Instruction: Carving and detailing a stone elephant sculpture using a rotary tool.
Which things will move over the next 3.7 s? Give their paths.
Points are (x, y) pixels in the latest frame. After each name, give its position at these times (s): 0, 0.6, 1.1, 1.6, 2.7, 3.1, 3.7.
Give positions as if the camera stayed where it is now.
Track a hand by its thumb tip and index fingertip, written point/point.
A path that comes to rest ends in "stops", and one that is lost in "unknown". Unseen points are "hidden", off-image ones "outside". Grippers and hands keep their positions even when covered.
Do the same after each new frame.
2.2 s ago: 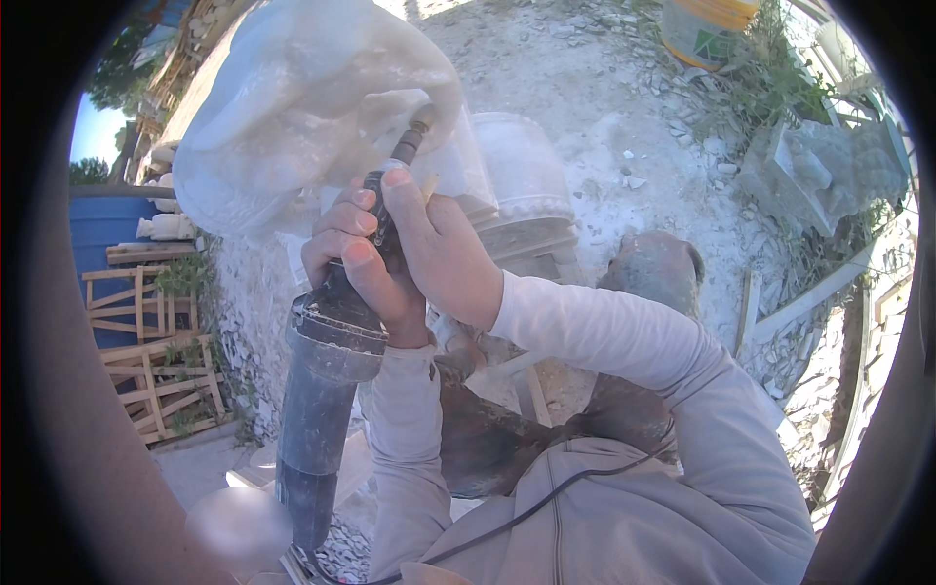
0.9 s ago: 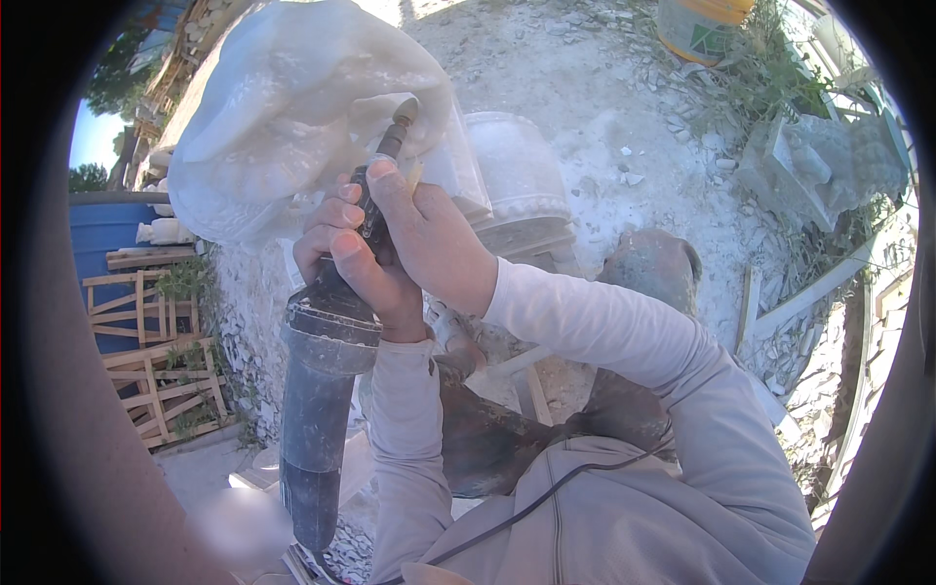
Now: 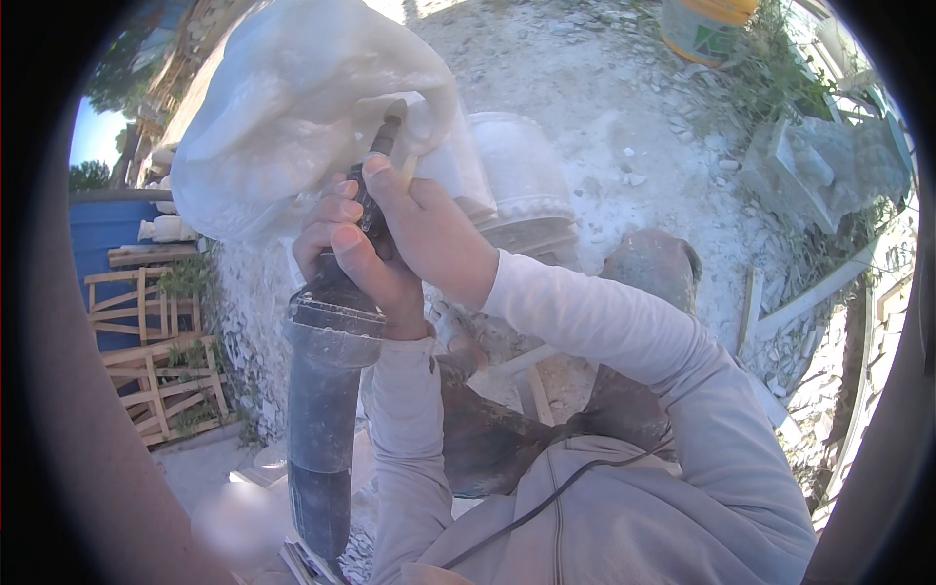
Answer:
dark grey corded rotary grinder: (335, 326) (333, 318) (335, 315) (338, 308) (331, 337) (321, 342) (313, 334)
thin yellow water hose: (409, 168) (422, 162) (424, 159) hidden (413, 192) (411, 202) (395, 190)
left hand: (343, 230)/(343, 225) (359, 217)/(345, 211) (361, 216)/(348, 209) (364, 203)/(351, 200) (343, 250)/(343, 243) (320, 268)/(335, 253) (306, 257)/(325, 243)
right hand: (374, 165)/(355, 207) (390, 147)/(361, 197) (389, 149)/(358, 185) (395, 140)/(371, 185) (381, 180)/(356, 216) (375, 191)/(351, 222) (361, 179)/(354, 230)

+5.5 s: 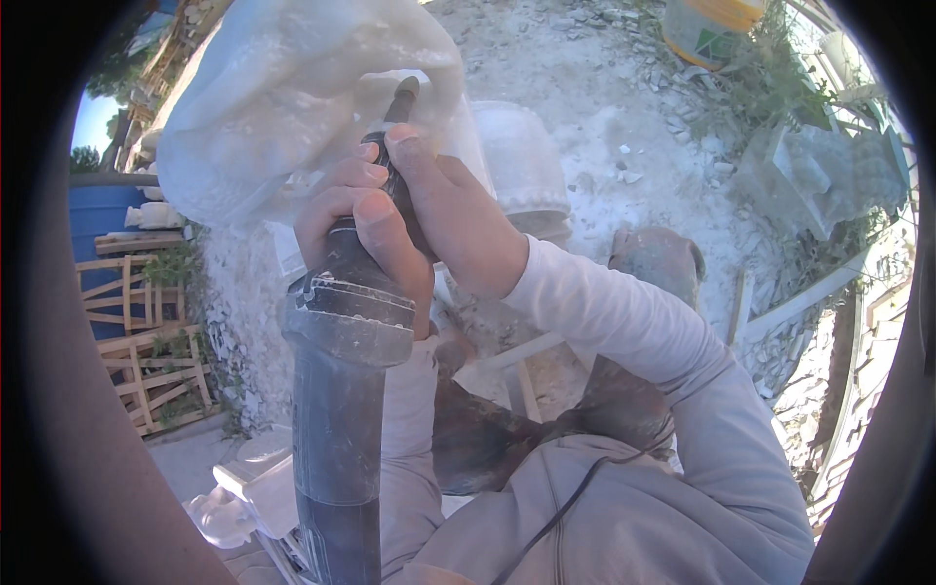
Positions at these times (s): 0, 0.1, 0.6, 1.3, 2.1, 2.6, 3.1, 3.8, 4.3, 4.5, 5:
dark grey corded rotary grinder: (348, 319) (358, 324) (366, 338) (309, 319) (323, 297) (327, 325) (356, 356) (385, 385) (366, 325) (368, 330) (392, 341)
thin yellow water hose: hidden hidden (430, 155) (418, 146) (424, 135) (419, 153) (426, 172) (443, 184) (423, 150) (412, 158) (432, 162)
left hand: (376, 197)/(357, 192) (384, 203)/(361, 197) (383, 220)/(359, 214) (346, 181)/(327, 186) (373, 162)/(348, 164) (366, 182)/(346, 188) (389, 215)/(361, 223) (412, 246)/(379, 246) (406, 192)/(372, 195) (397, 194)/(366, 200) (415, 215)/(377, 215)
right hand: (409, 125)/(369, 180) (397, 141)/(365, 194) (405, 145)/(376, 199) (394, 119)/(339, 184) (402, 112)/(344, 165) (392, 134)/(345, 203) (402, 159)/(362, 222) (410, 172)/(374, 239) (397, 129)/(357, 194) (389, 149)/(360, 205) (390, 161)/(372, 196)

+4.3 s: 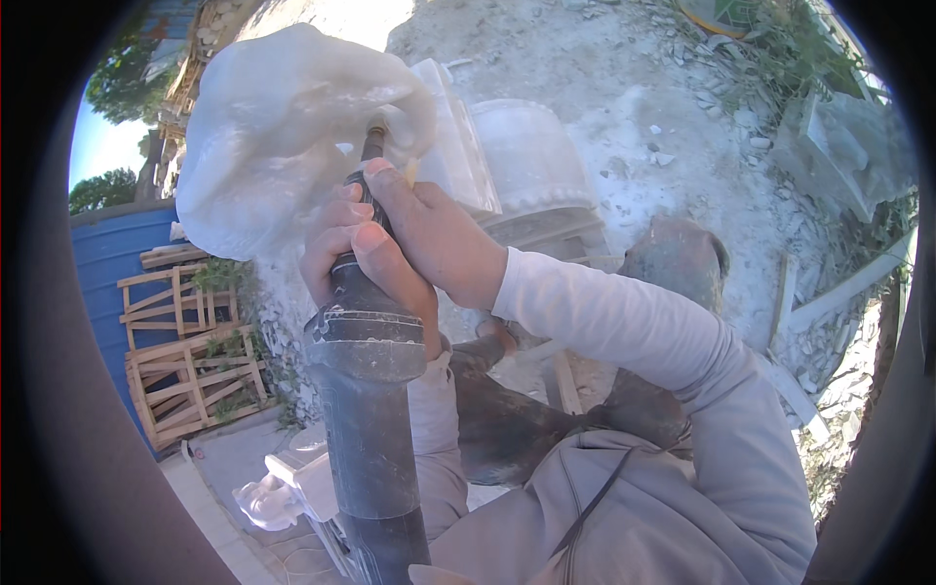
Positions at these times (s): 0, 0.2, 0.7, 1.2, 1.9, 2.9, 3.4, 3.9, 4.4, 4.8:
dark grey corded rotary grinder: (366, 344) (370, 346) (390, 356) (421, 426) (457, 557) (595, 382) (504, 246) (617, 291) (669, 139) (677, 131)
thin yellow water hose: (412, 171) (404, 180) (419, 183) (454, 235) (580, 469) (654, 260) (619, 101) (681, 160) hidden hidden
low wooden stool: (553, 367) (553, 367) (553, 367) (553, 367) (553, 367) (553, 367) (573, 357) (619, 363) (640, 379) (633, 315)
left hand: (376, 231)/(353, 233) (373, 231)/(352, 236) (389, 249)/(363, 248) (427, 340)/(389, 340) (465, 531)/(442, 534) (543, 343)/(517, 308) (578, 336)/(577, 311) (561, 350)/(550, 326) (614, 325)/(599, 308) (624, 299)/(609, 288)
right hand: (379, 159)/(359, 218) (378, 177)/(365, 227) (374, 192)/(372, 219) (412, 259)/(401, 255) (524, 441)/(517, 440) (613, 248)/(584, 276) (582, 127)/(583, 126) (652, 146)/(619, 178) (669, 21)/(648, 38) (638, 18)/(628, 47)

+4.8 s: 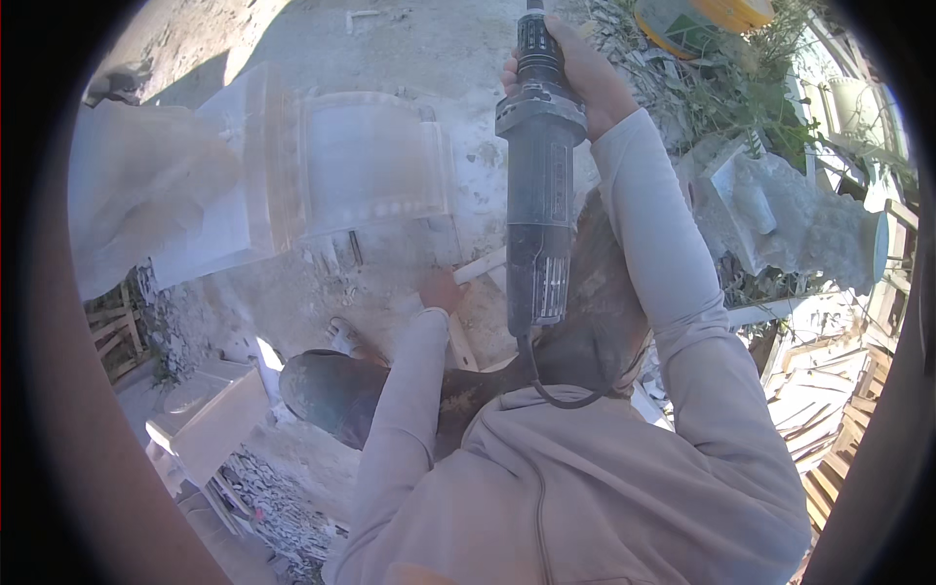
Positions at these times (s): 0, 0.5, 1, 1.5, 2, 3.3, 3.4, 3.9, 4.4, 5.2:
dark grey corded rotary grinder: (541, 154) (528, 296) (505, 362) (558, 505) (270, 548) (625, 184) (620, 180) (500, 191) (398, 188) (407, 525)
thin yellow water hose: hidden hidden (548, 107) hidden hidden (668, 262) (663, 262) (602, 286) (492, 327) (74, 420)
low wooden stool: (475, 300) (458, 342) stops
left hand: (468, 284)/(455, 270) (491, 289)/(455, 252) (461, 334)/(422, 329) (491, 438)/(394, 470) (243, 253)/(126, 252) (570, 227)/(596, 167) (559, 221)/(583, 159) (462, 202)/(432, 134) (381, 267)/(261, 241) (355, 470)/(230, 493)
right hand: (548, 20)/(520, 50) (432, 144)/(422, 197) (492, 98)/(528, 117) unknown

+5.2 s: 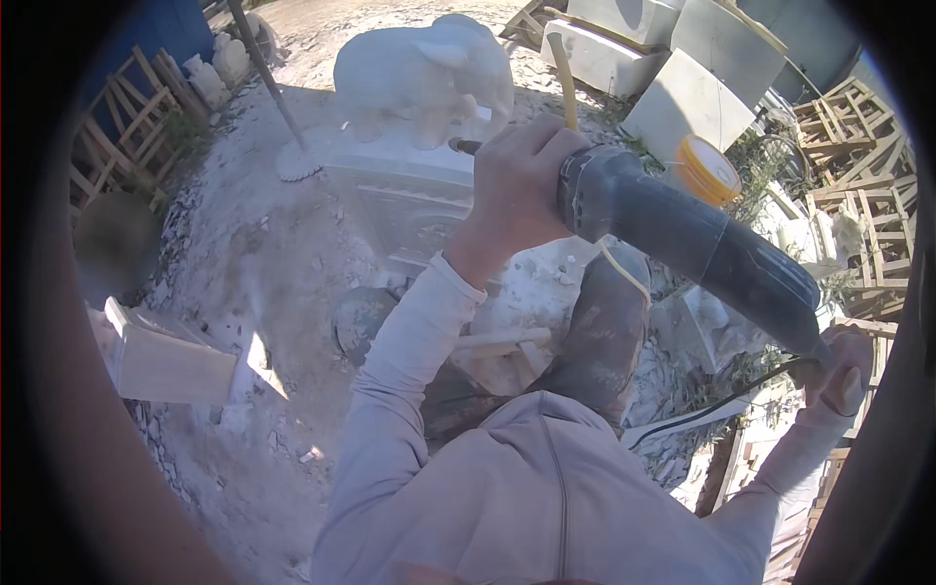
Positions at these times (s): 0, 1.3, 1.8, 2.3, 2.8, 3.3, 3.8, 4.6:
dark grey corded rotary grinder: (622, 202) (616, 157) (597, 126) (588, 123) (579, 120) (581, 119) (579, 117) (572, 118)
thin yellow water hose: (566, 91) (524, 78) (494, 67) (485, 66) (482, 64) (485, 60) (488, 58) (481, 54)
left hand: (599, 193)/(584, 151) (588, 122)/(585, 111) (566, 98)/(558, 84) (565, 88)/(547, 86) (556, 91)/(552, 85) (555, 90)/(550, 81) (554, 87)/(551, 78) (554, 82)/(549, 76)
right hand: (862, 350)/(836, 373) (539, 86)/(546, 105) (500, 67)/(509, 68) (489, 77)/(502, 81) (484, 73)/(486, 83) (486, 70)/(491, 70) (493, 67)/(504, 75) (484, 62)/(504, 78)

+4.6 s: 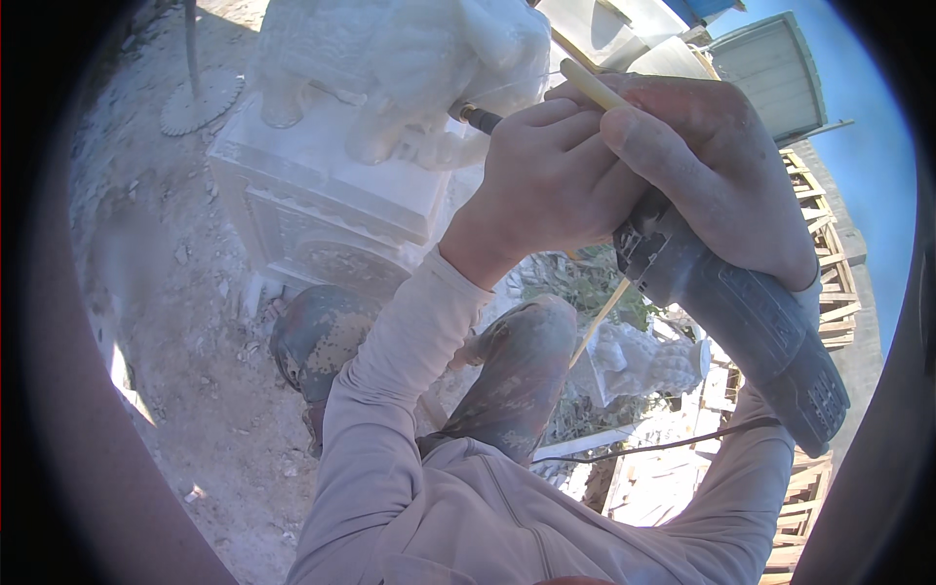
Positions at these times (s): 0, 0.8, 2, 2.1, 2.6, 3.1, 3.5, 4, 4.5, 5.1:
dark grey corded rotary grinder: (670, 260) (677, 279) (642, 252) (648, 258) (668, 293) (638, 252) (640, 252) (678, 312) (471, 397) (443, 404)
thin yellow water hose: (597, 89) (599, 94) (555, 90) (569, 88) (609, 112) (565, 90) (568, 92) (635, 126) (566, 223) (533, 322)
left hand: (632, 163)/(637, 158) (634, 178)/(648, 167) (608, 173)/(611, 153) (616, 174)/(623, 154) (626, 194)/(639, 183) (605, 172)/(608, 156) (603, 171)/(609, 159) (640, 200)/(648, 198) (471, 315)/(475, 318) (449, 357)/(426, 347)
right hand: (616, 120)/(595, 139) (624, 130)/(596, 143) (583, 128)/(569, 131) (584, 124)/(564, 124) (624, 154)/(593, 148) (585, 120)/(568, 131) (584, 118)/(584, 146) (654, 178)/(613, 143) (560, 258)/(536, 281) (515, 257)/(497, 302)

